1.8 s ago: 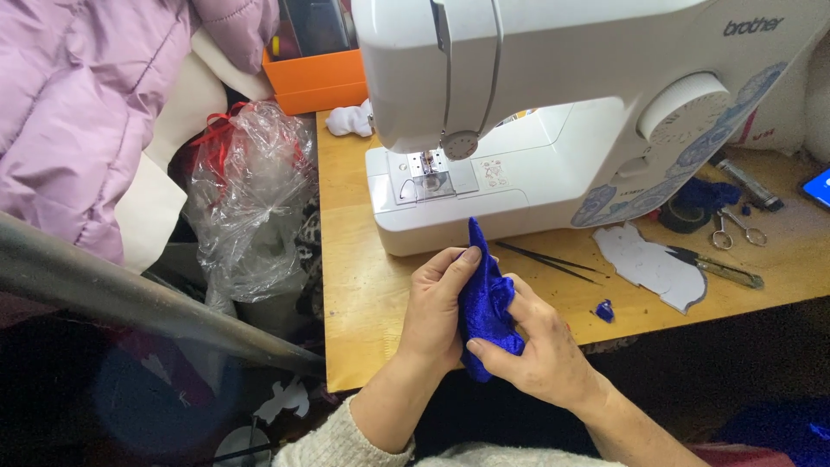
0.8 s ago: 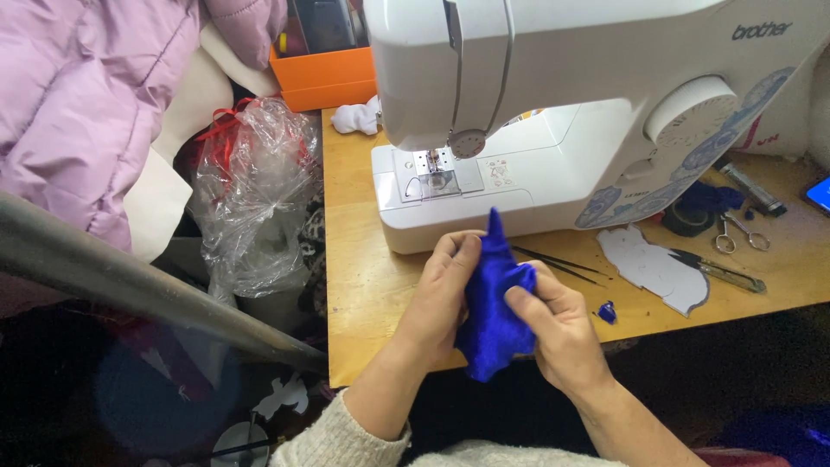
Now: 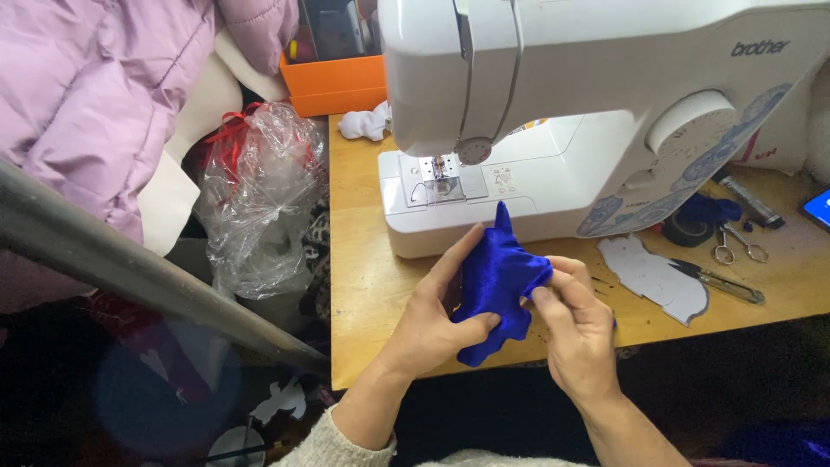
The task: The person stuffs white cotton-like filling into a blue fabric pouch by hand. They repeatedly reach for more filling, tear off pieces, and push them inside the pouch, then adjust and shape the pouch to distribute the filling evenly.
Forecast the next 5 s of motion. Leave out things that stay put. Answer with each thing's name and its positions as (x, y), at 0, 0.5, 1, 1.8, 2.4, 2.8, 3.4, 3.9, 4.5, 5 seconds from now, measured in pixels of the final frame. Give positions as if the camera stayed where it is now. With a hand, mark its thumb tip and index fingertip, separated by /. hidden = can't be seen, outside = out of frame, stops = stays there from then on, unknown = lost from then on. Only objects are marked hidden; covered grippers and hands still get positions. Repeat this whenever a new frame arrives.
blue velvet animal-shaped pouch: (497, 288) (482, 290) (463, 282) (459, 294) (463, 292) (467, 291) (463, 289) (532, 236) (505, 254) (503, 254)
large wad of white stuffing: hidden hidden hidden hidden (283, 233) (252, 269) (153, 415) (514, 285) (484, 325) (480, 312)
left hand: (495, 320)/(483, 228) (469, 323)/(450, 251) (245, 272)/(253, 265) (302, 214)/(300, 226) (288, 246)/(289, 237) (240, 272)/(228, 258) (221, 437)/(201, 390) (508, 305)/(501, 252) (509, 331)/(487, 279) (484, 313)/(489, 290)
right hand: (536, 292)/(517, 279) (510, 280)/(513, 266) (498, 272)/(500, 264) (492, 282)/(491, 273) (499, 280)/(499, 266) (502, 276)/(503, 265) (497, 276)/(500, 271) (526, 269)/(529, 272) (515, 282)/(520, 272) (500, 299)/(497, 289)

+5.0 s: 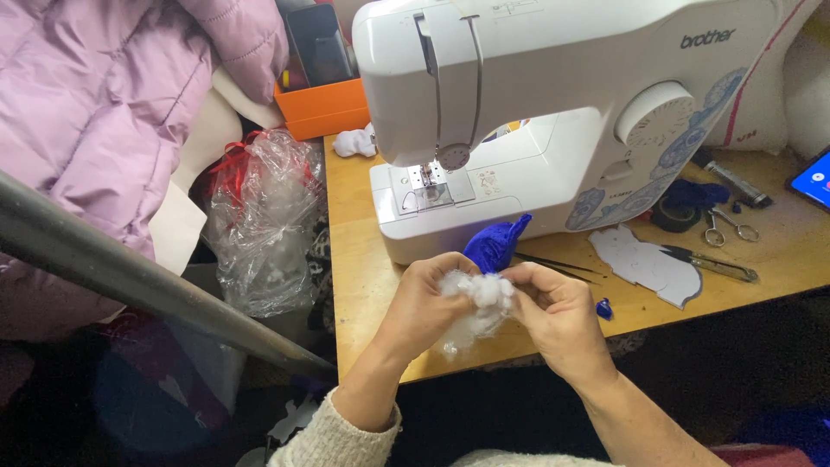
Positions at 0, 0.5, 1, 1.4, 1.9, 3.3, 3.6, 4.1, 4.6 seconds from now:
large wad of white stuffing: (476, 304) (498, 290) (479, 297) (463, 287) (483, 313) (470, 316) (491, 292) (475, 299) (466, 304)
left hand: (480, 305)/(483, 282) (487, 282)/(488, 282) (492, 275)/(482, 268) (457, 278)/(447, 249) (486, 290)/(486, 273) (443, 277)/(453, 260) (474, 316)/(465, 231) (477, 272)/(461, 278) (474, 297)/(471, 254)
right hand: (493, 290)/(489, 280) (506, 289)/(496, 289) (505, 285)/(496, 281) (489, 295)/(490, 299) (507, 298)/(496, 297) (483, 301)/(490, 309) (519, 269)/(520, 269) (497, 295)/(493, 294) (480, 306)/(489, 315)

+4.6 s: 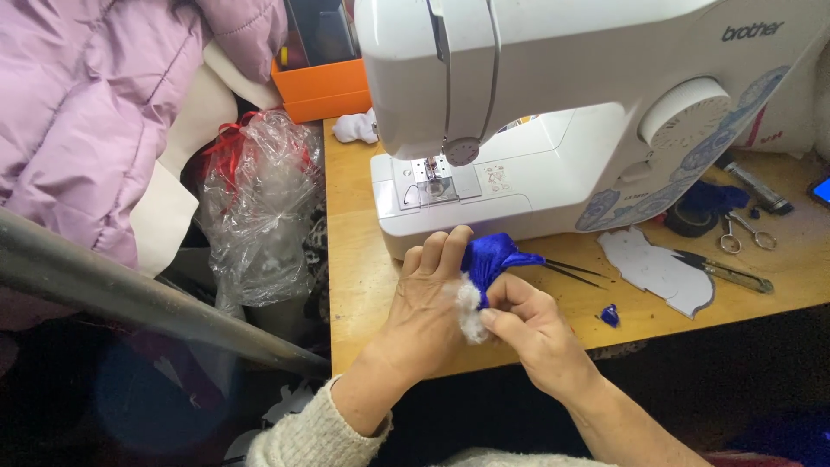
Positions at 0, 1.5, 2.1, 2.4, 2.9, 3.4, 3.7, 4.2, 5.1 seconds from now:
blue velvet animal-shaped pouch: (492, 259) (498, 247) (494, 251) (509, 244) (490, 258) (500, 248) (502, 252) (504, 256) (486, 270)
large wad of white stuffing: (468, 309) (492, 302) (480, 287) (495, 288) (456, 282) (497, 280) (489, 280) (494, 292) hidden
left hand: (477, 302)/(476, 256) (487, 286)/(482, 289) (470, 273)/(475, 274) (476, 305)/(491, 273) (458, 283)/(447, 274) (461, 310)/(502, 282) (466, 289)/(496, 270) (478, 298)/(490, 273) (483, 301)/(487, 287)
right hand: (483, 313)/(492, 323) (509, 302)/(512, 305) (496, 302)/(505, 308) (517, 289)/(521, 292) (491, 302)/(495, 310) (512, 289)/(518, 292) (506, 303)/(511, 304) (518, 297)/(527, 303) (507, 296)/(517, 300)

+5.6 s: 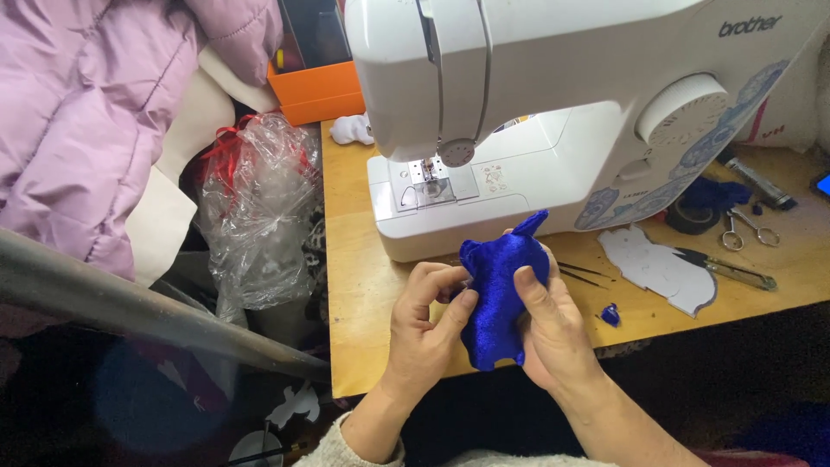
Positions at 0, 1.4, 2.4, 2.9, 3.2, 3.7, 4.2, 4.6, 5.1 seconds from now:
blue velvet animal-shaped pouch: (501, 293) (489, 341) (499, 319) (504, 309) (490, 308) (472, 303) (448, 290) (439, 276) (448, 279)
left hand: (471, 293)/(471, 278) (484, 298)/(472, 269) (467, 288)/(471, 262) (468, 292)/(465, 279) (470, 295)/(468, 282) (442, 273)/(438, 276) (432, 286)/(425, 293) (444, 315)/(450, 313) (198, 427)/(205, 424)
right hand: (519, 271)/(511, 243) (469, 309)/(457, 258) (496, 276)/(469, 248) (515, 246)/(489, 268) (507, 251)/(483, 259) (499, 261)/(483, 224) (503, 275)/(497, 270) (458, 312)/(458, 307) (480, 277)/(470, 280)

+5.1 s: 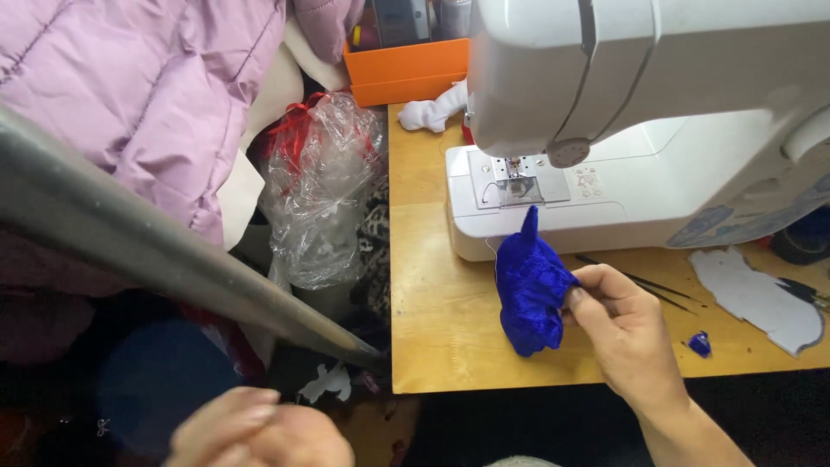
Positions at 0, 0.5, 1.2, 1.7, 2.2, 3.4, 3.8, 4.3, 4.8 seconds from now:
blue velvet animal-shaped pouch: (532, 288) (497, 304) (501, 305) (500, 306) (500, 307) (504, 309) (502, 310) (502, 312) (510, 321)
smaller wad of white stuffing: hidden hidden (336, 243) (350, 220) (344, 234) (324, 257) (350, 233) (300, 270) (411, 416)
left hand: (294, 420)/(296, 415) (328, 243)/(336, 233) (335, 247)/(338, 240) (347, 226)/(357, 225) (348, 234)/(340, 239) (320, 262)/(321, 243) (351, 238)/(351, 235) (308, 285)/(306, 278) (394, 428)/(422, 393)
right hand: (569, 291)/(557, 292) (534, 300)/(528, 298) (539, 302)/(532, 299) (539, 298)/(533, 298) (539, 299)/(535, 297) (543, 301)/(541, 299) (541, 302)/(539, 300) (542, 303)/(539, 302) (548, 315)/(547, 319)

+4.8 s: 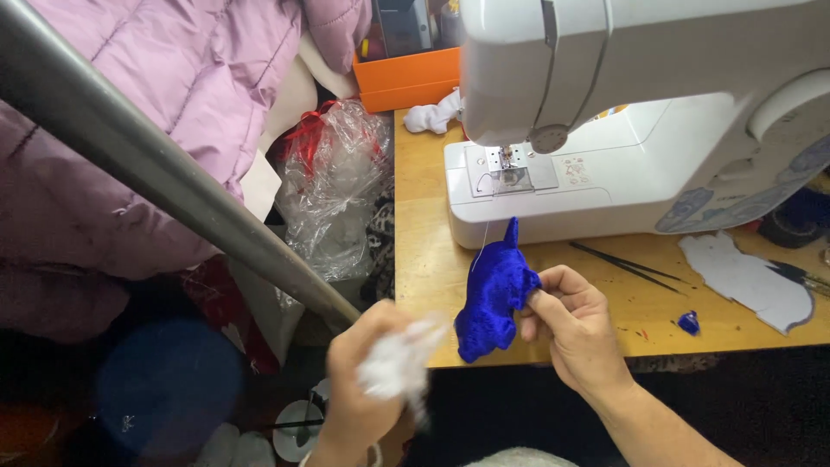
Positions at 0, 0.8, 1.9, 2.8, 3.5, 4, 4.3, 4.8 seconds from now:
blue velvet animal-shaped pouch: (495, 296) (543, 257) (566, 252) (562, 261) (568, 246) (562, 247) (577, 237) (594, 234)
smaller wad of white stuffing: (399, 363) (527, 321) (562, 299) (536, 310) (573, 293) (574, 290) (572, 289) (571, 271)
left hand: (383, 369)/(410, 348) (534, 321)/(546, 293) (573, 292)/(545, 292) (523, 280)/(538, 264) (566, 303)/(559, 283) (557, 286)/(546, 291) (538, 277)/(566, 284) (576, 296)/(572, 286)
right hand: (529, 289)/(529, 292) (554, 291)/(550, 287) (566, 302)/(562, 303) (557, 314)/(556, 322) (568, 298)/(561, 287) (571, 301)/(569, 309) (584, 293)/(582, 298) (576, 292)/(575, 297)

